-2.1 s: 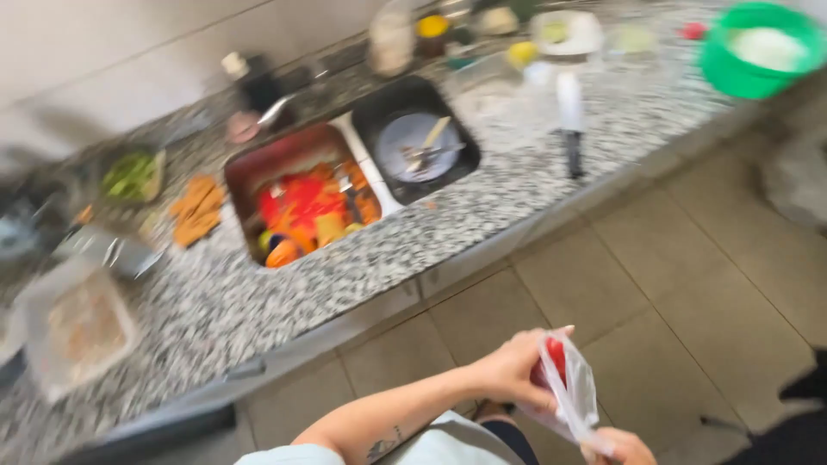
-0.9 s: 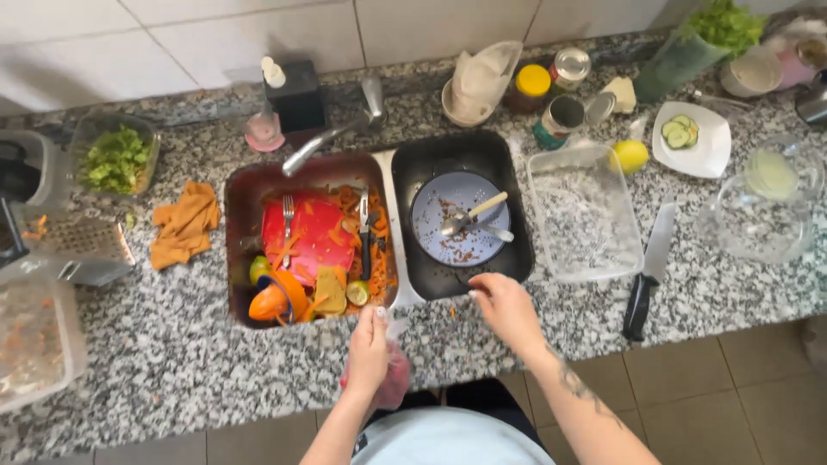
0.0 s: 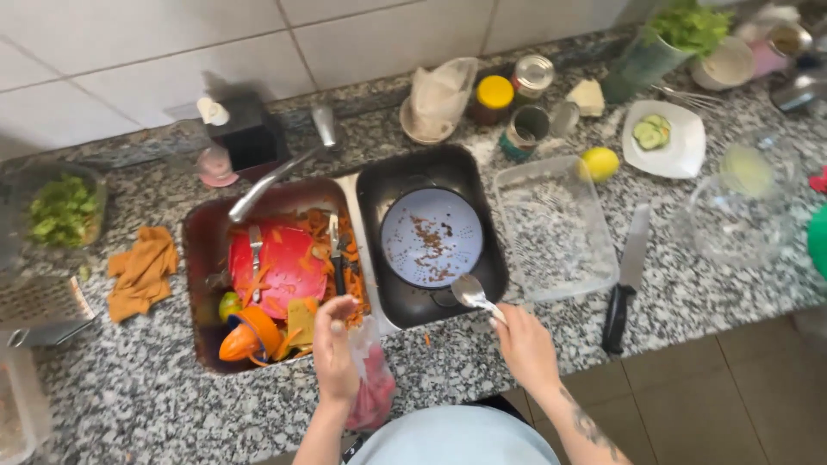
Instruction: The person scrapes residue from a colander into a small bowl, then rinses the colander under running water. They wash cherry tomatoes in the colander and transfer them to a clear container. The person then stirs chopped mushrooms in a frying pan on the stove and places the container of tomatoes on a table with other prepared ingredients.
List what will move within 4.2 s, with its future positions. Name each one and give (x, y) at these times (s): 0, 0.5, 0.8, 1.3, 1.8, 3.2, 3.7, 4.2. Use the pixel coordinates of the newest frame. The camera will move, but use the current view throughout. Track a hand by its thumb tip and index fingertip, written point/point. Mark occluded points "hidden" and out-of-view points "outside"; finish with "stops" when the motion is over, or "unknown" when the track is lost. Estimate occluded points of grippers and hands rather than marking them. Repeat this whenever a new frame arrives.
clear plastic bag: (370, 381) (351, 377) stops
blue enamel colander: (432, 238) (431, 239) (429, 237) (390, 259) (359, 281) outside outside outside
all-metal spoon: (478, 298) (519, 311) (518, 326) (379, 230) (329, 271) outside outside outside
cream-handled spoon: (481, 300) (524, 322) (537, 339) (503, 325) (503, 325) hidden hidden hidden
bunch of red cherry tomatoes: (371, 398) (363, 395) (359, 393) (353, 391) (353, 391) hidden hidden hidden
left hand: (338, 325)/(353, 301) (419, 275)/(409, 283) (412, 284)/(406, 272) (367, 321)/(345, 298) (337, 350)/(316, 327) outside outside outside
right hand: (497, 322)/(497, 316) (539, 338)/(540, 319) (551, 337)/(545, 322) (406, 240)/(408, 234) (350, 275)/(349, 262) outside outside outside

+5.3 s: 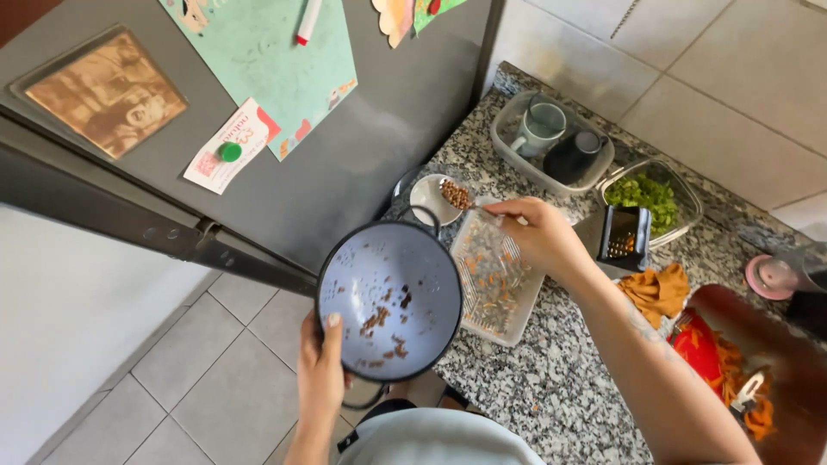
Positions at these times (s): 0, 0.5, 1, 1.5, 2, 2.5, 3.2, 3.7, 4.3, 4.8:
blue enamel colander: (389, 301) (374, 306) (438, 255) (462, 240) (432, 233) (370, 299) (426, 252) (452, 242) (414, 238) (366, 279)
all-metal spoon: (470, 200) (454, 202) (424, 286) (485, 249) (411, 260) (455, 182) (418, 280) (474, 226) (412, 261) (461, 188)
left hand: (335, 314)/(331, 305) (312, 322)/(311, 314) (378, 255)/(366, 226) (406, 231)/(395, 208) (384, 236)/(366, 220) (311, 313)/(307, 300) (359, 259)/(349, 230) (391, 246)/(376, 216) (364, 250)/(346, 233) (310, 302)/(291, 273)
right hand: (500, 224)/(481, 210) (474, 223)/(462, 206) (476, 309)/(457, 283) (507, 295)/(498, 268) (439, 292)/(430, 277) (480, 209)/(465, 195) (465, 305)/(441, 290) (506, 278)/(490, 258) (458, 291)/(442, 283) (475, 217)/(472, 206)

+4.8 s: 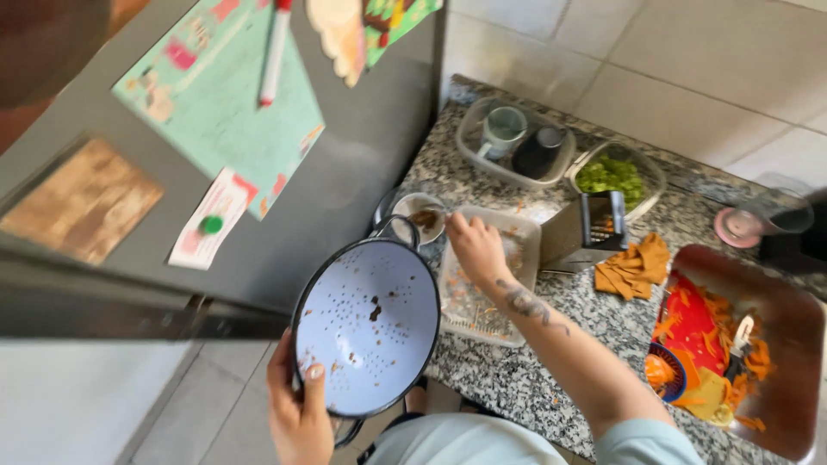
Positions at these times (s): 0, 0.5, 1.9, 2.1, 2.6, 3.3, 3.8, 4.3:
blue enamel colander: (367, 327) hidden outside outside outside outside outside outside
all-metal spoon: (438, 213) (735, 402) outside stops
right hand: (457, 238)/(452, 228) (736, 459)/(727, 431) outside outside outside outside outside outside

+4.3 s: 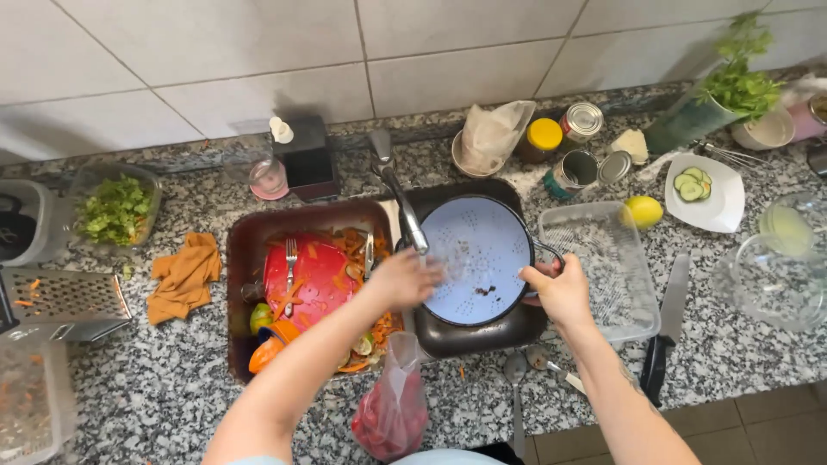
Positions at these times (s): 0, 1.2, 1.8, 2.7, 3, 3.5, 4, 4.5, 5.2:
blue enamel colander: (473, 261) (455, 242) (481, 224) (436, 271) (471, 258) (511, 274) (481, 265) (553, 258) (483, 279)
chrome swivel faucet: (403, 207) (403, 207) (403, 207) (403, 207) (403, 207) (403, 207) (443, 193) (432, 195) (425, 190)
left hand: (444, 289)/(454, 281) (440, 321)/(451, 286) (409, 295)/(415, 274) (395, 267)/(394, 273) (397, 327)/(408, 319) (350, 278)/(363, 255) (410, 200)/(426, 153) (388, 196)/(403, 150) (455, 268)/(459, 241)
right hand: (521, 270)/(555, 267) (503, 271)/(535, 270) (516, 279)/(534, 291) (486, 294)/(503, 297) (513, 288)/(542, 293) (524, 315)/(555, 310) (503, 296)/(532, 309) (604, 292)/(639, 317) (529, 306)/(555, 321)

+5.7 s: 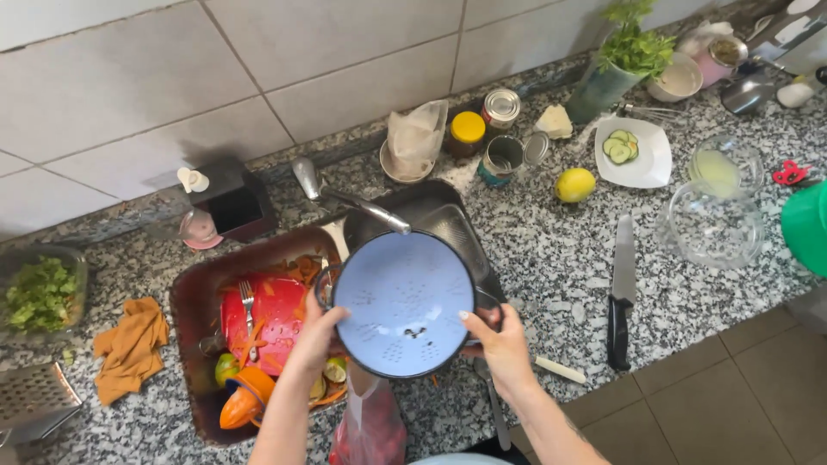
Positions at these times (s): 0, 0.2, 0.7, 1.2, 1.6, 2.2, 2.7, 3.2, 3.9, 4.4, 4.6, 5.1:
clear plastic bag: (370, 424) (370, 424) (370, 424) (370, 424) (370, 424) (372, 442) (403, 372) (421, 302) (426, 270) (355, 320) (307, 437) (247, 458)
blue enamel colander: (403, 304) (346, 312) (321, 316) (393, 307) (432, 306) (420, 275) stops
all-metal spoon: (495, 407) (495, 407) (495, 407) (495, 407) (495, 407) (495, 407) (495, 407) (495, 407) (495, 407) (496, 386) (516, 365) hidden
clear rectangular plastic container: (459, 243) (442, 273) (451, 269) (587, 257) stops
bunch of red cherry tomatoes: (368, 440) (368, 440) (368, 440) (368, 440) (368, 440) (374, 459) (405, 382) (421, 306) (417, 277) stops
left hand: (350, 306)/(330, 286) (293, 339)/(277, 318) (274, 348)/(282, 337) (342, 312)/(346, 306) (380, 276)/(372, 270) (367, 411)/(364, 398) (386, 390)/(392, 387) (417, 326)/(397, 297) (403, 300)/(406, 282) (316, 345)/(309, 319) (263, 412)/(274, 394) (225, 422)/(164, 422)
right hand: (468, 313)/(487, 311) (468, 302)/(452, 305) (506, 300)/(478, 297) (572, 321)/(589, 288) (473, 338)/(471, 333) (444, 309)/(470, 290) (394, 442)/(382, 353) (413, 314)/(426, 304) (447, 301)/(459, 265) (524, 415)/(502, 398) (540, 390)/(522, 374) (420, 275)/(420, 259)

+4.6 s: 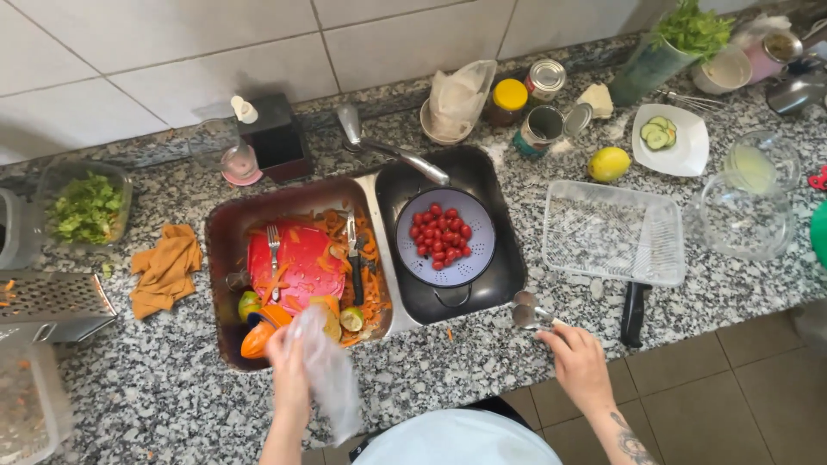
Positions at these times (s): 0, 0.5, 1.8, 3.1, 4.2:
clear plastic bag: (326, 368) (272, 373) (266, 367) stops
all-metal spoon: (534, 322) hidden hidden hidden (523, 293)
left hand: (294, 329)/(304, 317) (266, 325)/(209, 318) (444, 195)/(444, 195) (403, 235)/(405, 228) (430, 197)/(425, 194)
right hand: (553, 349)/(537, 332) (445, 234)/(446, 218) (445, 210)/(449, 196) (433, 220)/(429, 222) (434, 194)/(429, 195)

